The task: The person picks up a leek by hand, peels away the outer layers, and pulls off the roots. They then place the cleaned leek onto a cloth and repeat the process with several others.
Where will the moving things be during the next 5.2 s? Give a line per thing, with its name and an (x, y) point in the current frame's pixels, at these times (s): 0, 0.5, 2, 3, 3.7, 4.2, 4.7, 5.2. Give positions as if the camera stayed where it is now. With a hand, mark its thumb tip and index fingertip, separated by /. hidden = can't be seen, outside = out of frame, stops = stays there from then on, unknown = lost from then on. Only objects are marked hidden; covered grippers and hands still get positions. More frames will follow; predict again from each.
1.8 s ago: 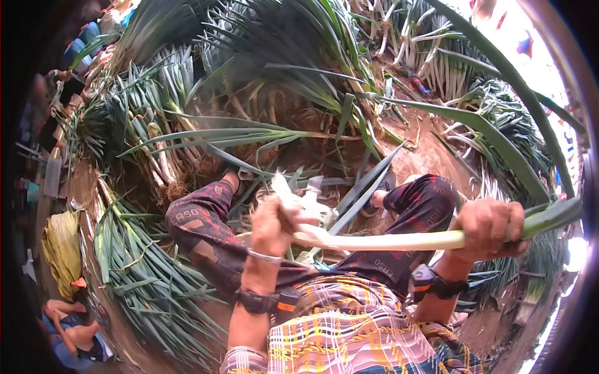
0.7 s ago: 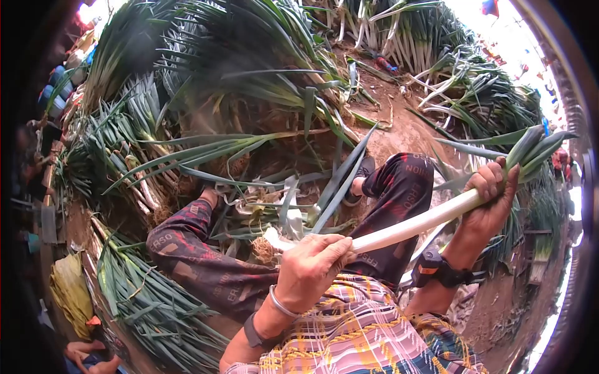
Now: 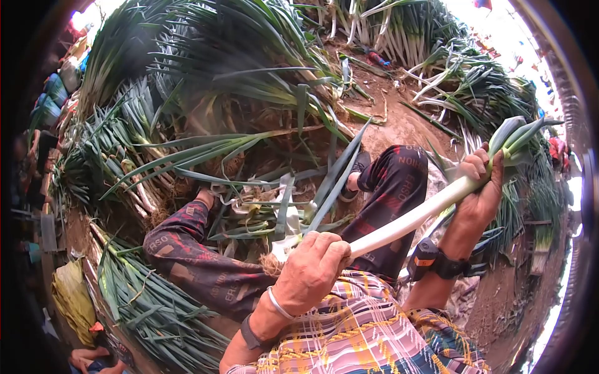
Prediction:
long leek with white stalk: (431, 208) (423, 203) (370, 200) (396, 191) (382, 184) (381, 141) (472, 209) hidden
left hand: (348, 257)/(346, 247) (340, 263)/(340, 258) (343, 232)/(343, 215) (151, 234)/(152, 233) (333, 264)/(325, 228) (325, 254)/(333, 230) (288, 223)/(288, 211) (212, 183)/(215, 177)
right hand: (503, 155)/(487, 144) (497, 153)/(485, 147) (452, 153)/(436, 134) (495, 159)/(489, 173) (428, 109)/(425, 112) (406, 65)/(407, 68) (491, 175)/(492, 180) (457, 135)/(451, 128)

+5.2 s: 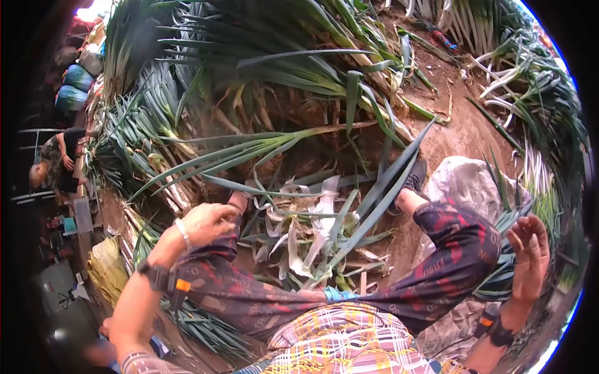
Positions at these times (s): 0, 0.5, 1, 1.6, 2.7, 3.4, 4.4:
leek with fanned green leaves: (301, 134) (296, 133) (280, 136) (355, 164) (374, 147) (404, 141) (415, 131)
left hand: (235, 227)/(240, 214) (300, 131)/(303, 133) (287, 136)/(291, 138) (335, 190)/(340, 182) (360, 190)/(351, 181) (352, 252)/(354, 245) (325, 248)/(320, 235)
right hand: (532, 235)/(529, 214) (408, 109)/(402, 106) (355, 115)/(349, 104) (354, 156)/(347, 138) (371, 114)/(368, 118) (413, 93)/(409, 98) (444, 90)/(436, 95)

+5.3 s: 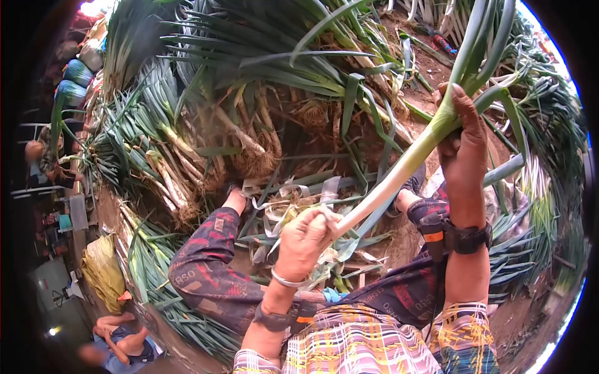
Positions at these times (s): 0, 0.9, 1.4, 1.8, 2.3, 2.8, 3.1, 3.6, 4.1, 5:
leek with fanned green leaves: (426, 142) (409, 143) (378, 138) (370, 157) (370, 155) (364, 178) (400, 255) (440, 371) (484, 285) (514, 316)
left hand: (324, 219)/(329, 219) (345, 223)/(337, 197) (321, 227)/(307, 213) (318, 227)/(303, 221) (320, 229)/(305, 223) (324, 237)/(300, 210) (316, 269)/(307, 262) (145, 288)/(150, 290) (222, 313)/(208, 278) (378, 324)/(394, 304)
right hand: (460, 94)/(445, 90) (446, 102)/(421, 93) (333, 183)/(330, 183) (381, 137)/(363, 140) (346, 168)/(335, 170) (386, 149)/(379, 150) (443, 228)/(435, 230) (528, 303)/(520, 299) (542, 303)/(533, 300) unknown

